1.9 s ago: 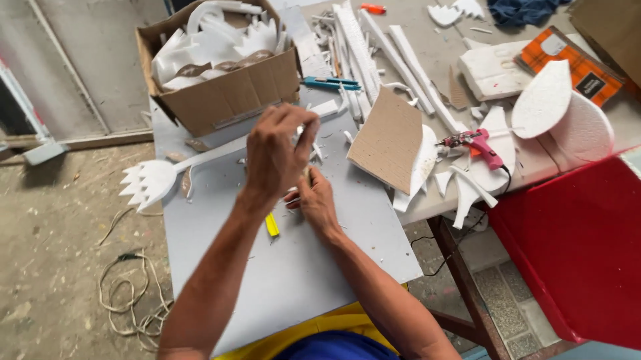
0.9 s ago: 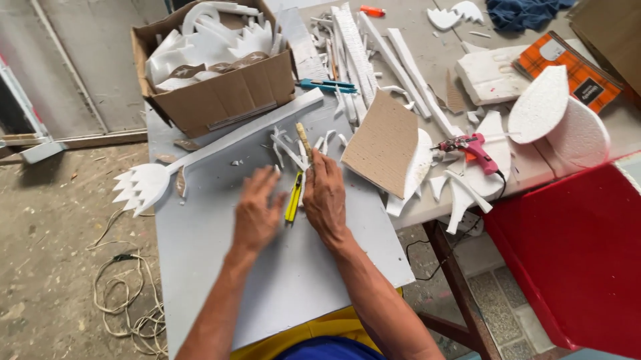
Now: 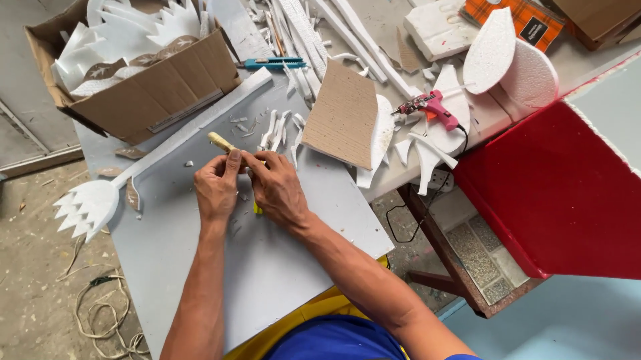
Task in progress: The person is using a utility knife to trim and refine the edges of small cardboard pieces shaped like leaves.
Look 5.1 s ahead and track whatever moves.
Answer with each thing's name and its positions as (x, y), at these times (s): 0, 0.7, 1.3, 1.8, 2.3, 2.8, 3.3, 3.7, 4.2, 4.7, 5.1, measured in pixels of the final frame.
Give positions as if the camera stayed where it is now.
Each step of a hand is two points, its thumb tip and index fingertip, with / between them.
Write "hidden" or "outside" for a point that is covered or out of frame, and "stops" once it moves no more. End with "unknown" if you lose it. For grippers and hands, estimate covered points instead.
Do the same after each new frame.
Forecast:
tape-wrapped craft knife: (232, 150) (196, 184) (189, 186) (191, 186) (194, 187) (194, 187) (194, 187) (198, 187) (200, 187) (201, 186) (203, 182)
yellow utility knife: (256, 205) (276, 145) (274, 156) stops
bunch of foam scraps: (279, 131) (287, 128) (288, 121) (288, 121) (288, 121) (288, 121) (288, 121) (288, 121) (293, 110) (290, 113) (287, 121)
left hand: (240, 149)/(246, 161) (190, 170)/(200, 180) (182, 173)/(193, 180) (187, 173)/(196, 181) (190, 173)/(200, 180) (189, 173)/(200, 182) (191, 171)/(203, 181) (192, 169)/(205, 179) (196, 169)/(207, 180) stops
right hand: (251, 171)/(240, 150) (263, 166)/(264, 151) (208, 182)/(223, 149) (242, 157)/(248, 134) (232, 145)/(256, 124) (226, 138)/(246, 115) (227, 133)/(250, 110) (226, 130)/(254, 108) (240, 111)/(267, 93) (235, 112)/(264, 95) (313, 148)/(289, 106)

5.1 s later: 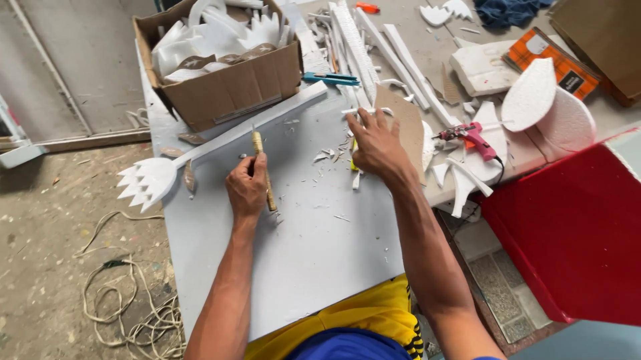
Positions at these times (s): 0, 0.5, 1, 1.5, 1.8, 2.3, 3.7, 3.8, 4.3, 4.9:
tape-wrapped craft knife: (263, 170) (263, 170) (242, 171) (273, 152) (344, 117) (326, 127) stops
teal utility knife: (330, 78) (330, 78) (330, 78) (330, 78) (330, 78) (330, 78) (330, 78) (330, 78) (327, 77) (321, 128)
corrugated cardboard sheet: (403, 130) (415, 106) (302, 174) (299, 176) (302, 176) (298, 177) (283, 167) (280, 166) (280, 169) (280, 174)
left hand: (262, 155)/(268, 169) (260, 154)/(267, 169) (232, 154)/(247, 164) (260, 157)/(273, 167) (284, 159)/(262, 154) (295, 171)/(265, 153) (262, 159)/(243, 143) (257, 158)/(235, 143) (250, 160)/(239, 145) (243, 156)/(246, 155)
right hand: (365, 155)/(348, 115) (415, 104)/(423, 93) (287, 232)/(279, 209) (280, 174)/(278, 159) (347, 140)/(350, 122) (347, 137)/(351, 128) unknown

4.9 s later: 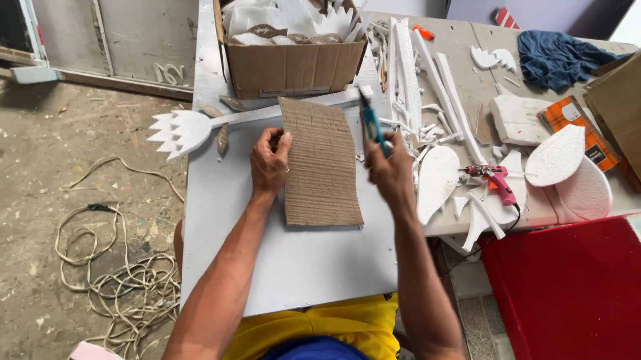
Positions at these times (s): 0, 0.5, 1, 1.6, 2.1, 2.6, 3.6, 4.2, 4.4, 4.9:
yellow utility knife: (395, 157) (395, 157) (395, 157) (393, 153) (340, 132) (293, 120) (285, 136) (286, 152) (288, 159) (291, 174)
teal utility knife: (374, 130) (357, 150) (354, 168) stops
corrugated cardboard sheet: (319, 163) (318, 162) (314, 155) (314, 166) stops
left hand: (288, 135)/(289, 135) (283, 133)/(283, 131) (278, 130)/(277, 128) (284, 134)/(285, 124) (279, 131)/(279, 130) (277, 128)/(280, 133) (273, 130)/(278, 135) stops
right hand: (369, 141)/(373, 138) (354, 160)/(356, 152) (366, 158)/(371, 156) (388, 161)/(391, 159) (343, 145)/(342, 132) (300, 136)/(296, 118) (296, 154)/(294, 138) (297, 168)/(294, 152) (299, 176)/(297, 159) (302, 190)/(300, 173)

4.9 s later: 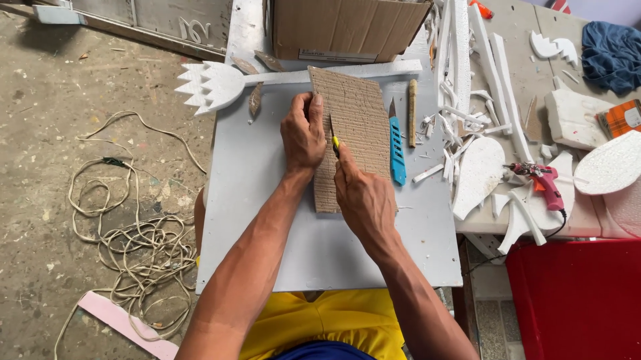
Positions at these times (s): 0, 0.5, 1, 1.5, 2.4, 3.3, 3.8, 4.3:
yellow utility knife: (335, 144) (336, 159) (334, 167) (334, 196) (414, 235) (448, 77) (383, 91) (395, 89)
corrugated cardboard sheet: (352, 141) (353, 142) (351, 140) (350, 140) (356, 133) (420, 122) (447, 133) (447, 133)
narrow cardboard strip: hidden hidden hidden hidden (318, 135) (323, 141) (315, 146) (310, 151)
left hand: (317, 97)/(320, 103) (317, 97)/(319, 102) (314, 96)/(316, 102) (312, 97)/(314, 102) (305, 93)/(308, 101) (334, 94)/(331, 96) (331, 100)/(328, 94) (342, 106)/(330, 97)
right hand: (343, 164)/(341, 146) (344, 182)/(341, 161) (342, 192)/(339, 172) (342, 224)/(339, 199) (417, 258)/(409, 245) (447, 89)/(449, 91) (372, 108)/(376, 87) (390, 100)/(382, 101)

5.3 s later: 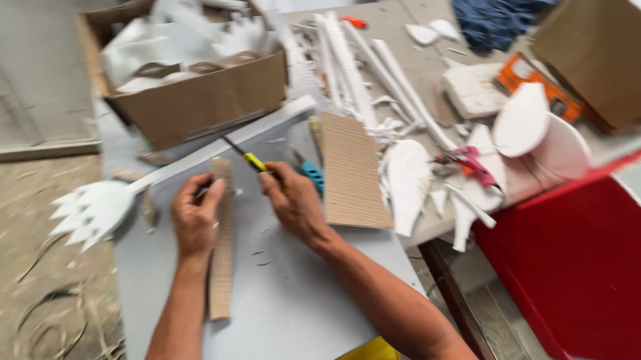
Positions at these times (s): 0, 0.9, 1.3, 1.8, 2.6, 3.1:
yellow utility knife: (256, 164) (234, 174) (235, 172) (236, 170) (244, 180) (238, 182)
right hand: (265, 178)/(262, 167) (251, 188)/(238, 173) (253, 187)/(239, 173) (253, 185)/(240, 171) (262, 189)/(249, 181) (256, 192)/(241, 183)

